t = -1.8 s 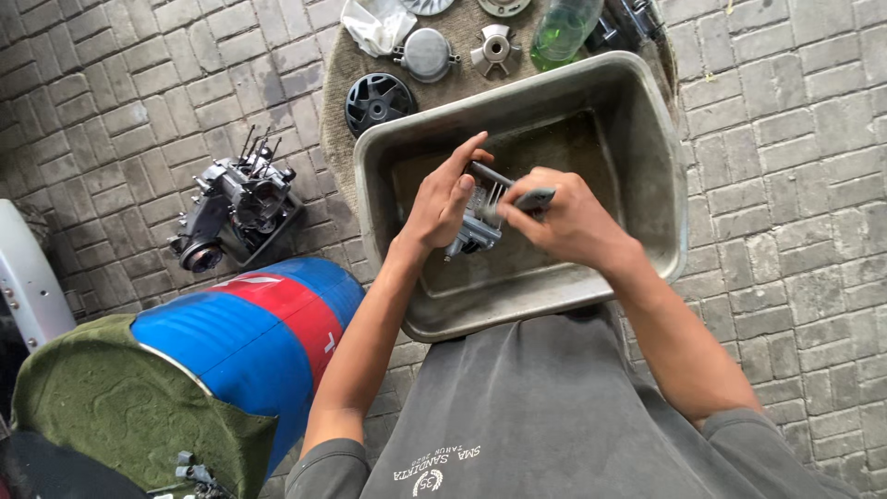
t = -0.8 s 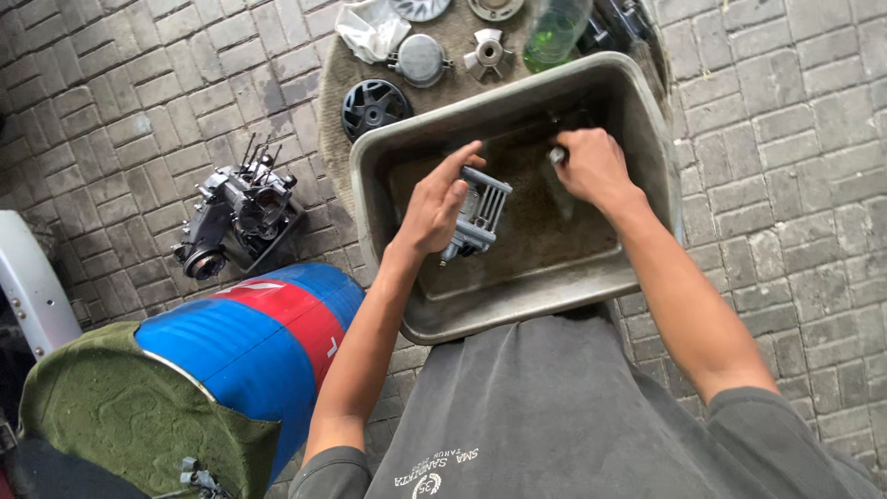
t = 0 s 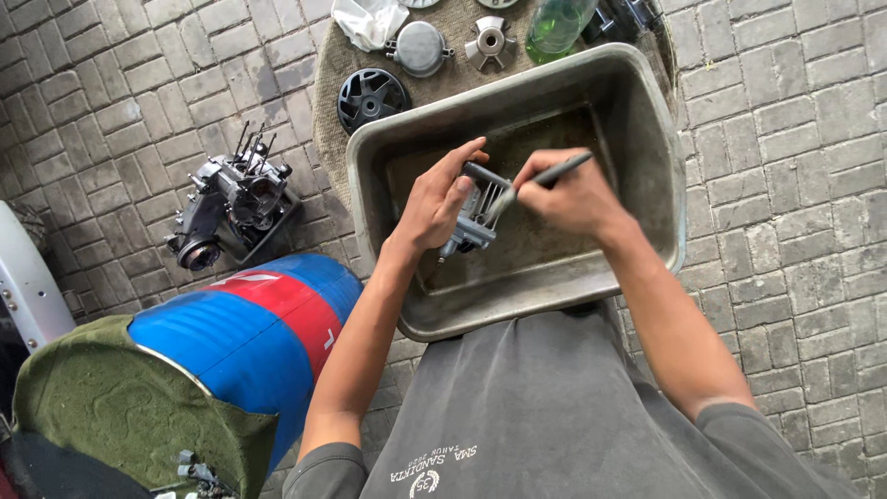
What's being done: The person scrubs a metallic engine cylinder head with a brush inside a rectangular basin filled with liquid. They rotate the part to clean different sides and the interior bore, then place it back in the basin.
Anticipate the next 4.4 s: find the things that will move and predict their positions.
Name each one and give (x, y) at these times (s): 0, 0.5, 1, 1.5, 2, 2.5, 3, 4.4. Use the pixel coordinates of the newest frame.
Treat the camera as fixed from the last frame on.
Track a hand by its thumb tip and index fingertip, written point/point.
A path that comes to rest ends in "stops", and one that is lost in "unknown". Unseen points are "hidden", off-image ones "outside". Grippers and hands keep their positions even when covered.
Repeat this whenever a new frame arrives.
grey-handled paintbrush: (538, 180) (552, 181) (527, 187) (518, 200) (526, 169) (524, 186) (539, 183) (511, 170)
right hand: (522, 192)/(515, 193) (535, 185)/(531, 182) (516, 187)/(513, 188) (501, 206)/(501, 204) (508, 170)/(505, 171) (508, 188)/(508, 188) (519, 187)/(516, 188) (499, 176)/(497, 174)

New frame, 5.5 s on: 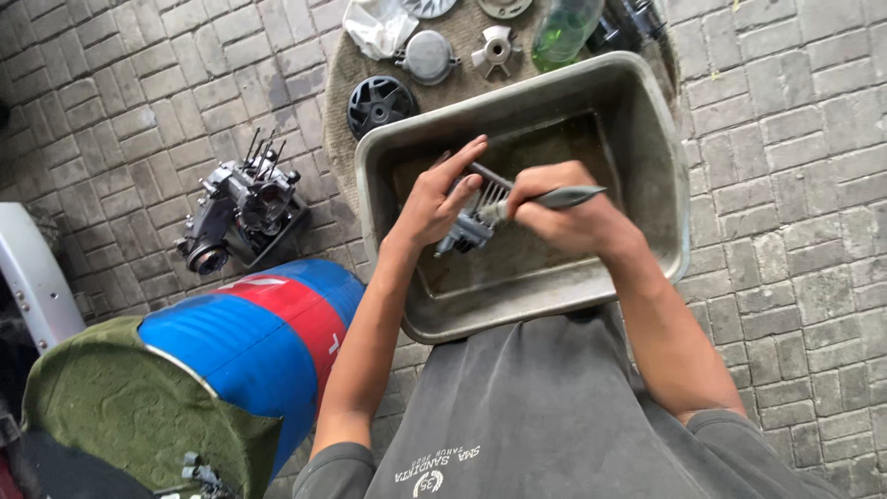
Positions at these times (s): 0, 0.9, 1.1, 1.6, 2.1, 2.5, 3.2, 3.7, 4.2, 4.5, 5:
finned metal engine cylinder: (473, 212) (461, 196) (458, 197) (464, 188) stops
grey-handled paintbrush: (543, 201) (554, 181) (537, 181) (553, 169) (516, 216) (526, 194) (521, 193) (521, 196) (516, 204) (520, 207) (552, 172)
left hand: (481, 177)/(488, 141) (462, 166)/(459, 134) (460, 162)/(459, 134) (478, 226)/(461, 147) (468, 211)/(463, 139) (471, 209)/(461, 139) (470, 208)/(460, 140) (471, 206)/(462, 141) (475, 211)/(464, 143) (477, 213)/(463, 145) (477, 204)/(456, 141)
right hand: (519, 214)/(513, 218) (534, 183)/(527, 187) (524, 185)/(517, 188) (547, 168)/(550, 161) (499, 209)/(493, 200) (513, 189)/(507, 183) (508, 187)/(504, 191) (499, 190)/(497, 199) (483, 196)/(485, 207) (496, 203)/(497, 212) (537, 168)/(538, 171)

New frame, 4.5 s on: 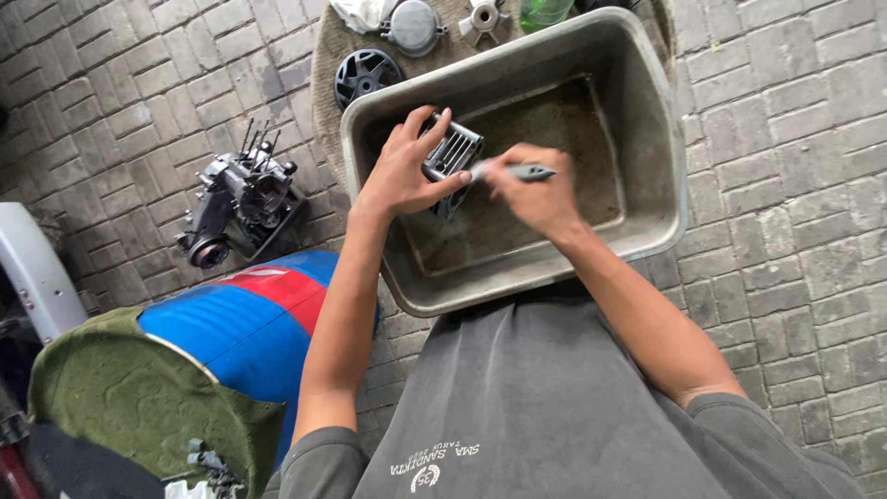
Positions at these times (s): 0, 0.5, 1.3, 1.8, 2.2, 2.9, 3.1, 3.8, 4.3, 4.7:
finned metal engine cylinder: (452, 161) (450, 155) (449, 158) (451, 156) (447, 158) (449, 159) (469, 164) (511, 191) (489, 191) (482, 185)
grey-handled paintbrush: (510, 172) (543, 136) (518, 151) (511, 158) (514, 157) (594, 194) (609, 184) (558, 171) (554, 175) (548, 167)
left hand: (467, 181)/(450, 111) (466, 171)/(442, 107) (464, 173)/(441, 108) (464, 175)/(445, 111) (463, 173)/(448, 109) (463, 179)/(422, 114) (469, 190)/(437, 113) (494, 198)/(482, 148) (461, 195)/(460, 168) (447, 195)/(453, 180)
right hand: (485, 169)/(486, 177) (526, 133)/(528, 135) (502, 141)/(498, 145) (490, 146)/(487, 155) (497, 152)/(495, 155) (581, 196)/(581, 188) (593, 184)/(584, 176) (533, 185)/(545, 157) (519, 197)/(537, 159) (517, 171)/(532, 152)

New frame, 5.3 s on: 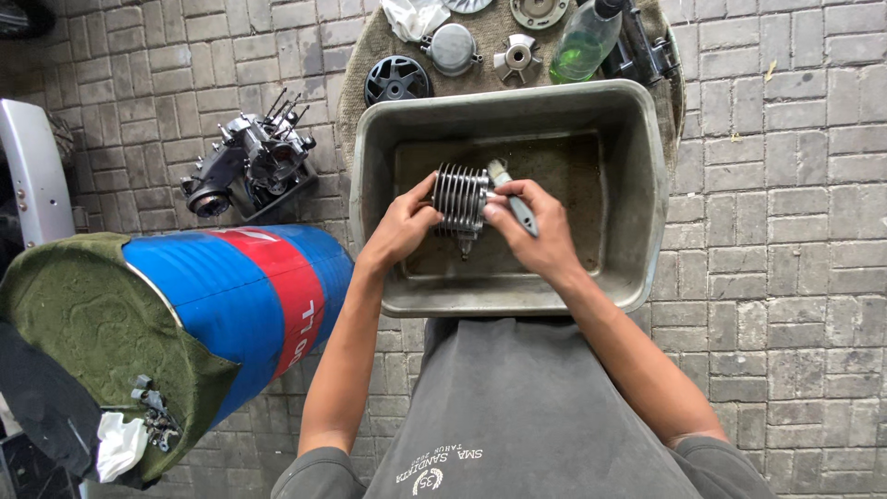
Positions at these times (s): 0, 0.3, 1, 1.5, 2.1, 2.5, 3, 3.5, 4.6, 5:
finned metal engine cylinder: (462, 201) (467, 194) (476, 193) (479, 195) (479, 201) (485, 193) stops
grey-handled paintbrush: (514, 200) (573, 163) (551, 139) (528, 151) (541, 151) (552, 152) (536, 151) (558, 153) (581, 180) (579, 185)
left hand: (437, 218)/(442, 171) (488, 230)/(440, 160) (484, 241)/(460, 152) (480, 240)/(474, 154) (475, 245)/(480, 154) (499, 229)/(481, 160) (497, 228)/(482, 163) (495, 227)/(480, 163) stops
right hand: (487, 209)/(494, 190) (566, 163)/(571, 152) (542, 129)/(530, 132) (516, 145)/(517, 159) (532, 139)/(529, 150) (544, 141)/(539, 154) (526, 140)/(527, 153) (550, 140)/(540, 152) (565, 174)/(562, 190) (562, 185)/(560, 183)

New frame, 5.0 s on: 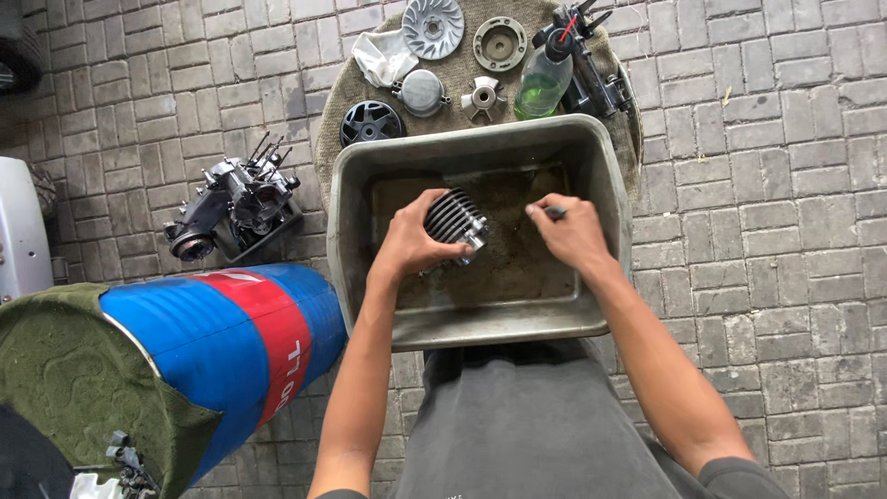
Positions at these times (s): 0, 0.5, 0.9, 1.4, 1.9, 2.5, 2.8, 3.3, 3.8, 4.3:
grey-handled paintbrush: (549, 212) (517, 211) (501, 234) (519, 214) (530, 213) (524, 219) (523, 224) (548, 216) (555, 215) (539, 204)
left hand: (470, 251)/(451, 192) (467, 258)/(451, 198) (464, 255)/(450, 198) (451, 258)/(451, 197) (438, 232)/(445, 188) (437, 226)/(443, 187) (437, 236)/(445, 189) (437, 267)/(461, 208) (423, 246)/(450, 181) (452, 246)/(457, 191)
right hand: (533, 213)/(532, 211) (498, 210)/(493, 210) (476, 229)/(475, 233) (506, 201)/(511, 214) (517, 200)/(518, 211) (504, 222)/(504, 220) (508, 226)/(506, 227) (530, 211)/(533, 214) (537, 210)/(537, 204) (533, 201)/(533, 196)

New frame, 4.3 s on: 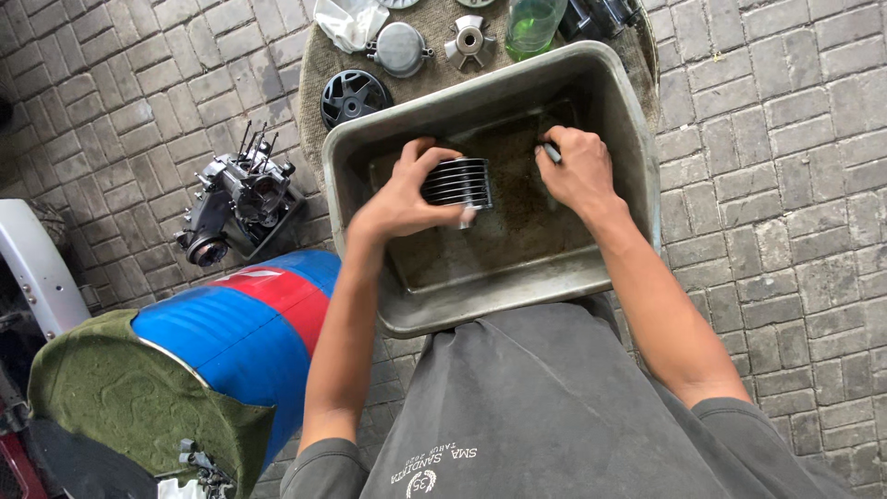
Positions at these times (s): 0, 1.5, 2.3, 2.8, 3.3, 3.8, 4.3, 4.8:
grey-handled paintbrush: (552, 151) (546, 191) (543, 190) (536, 193) (557, 140) (542, 186) (528, 195) (531, 200)
left hand: (467, 219)/(462, 157) (474, 174)/(448, 168) (469, 176)/(446, 169) stops
right hand: (545, 149)/(544, 143) (525, 185)/(522, 194) (531, 184)/(527, 191) (526, 188)/(521, 191) (553, 137)/(550, 131) (527, 184)/(522, 187) (515, 189)/(512, 194) (522, 194)/(518, 195)

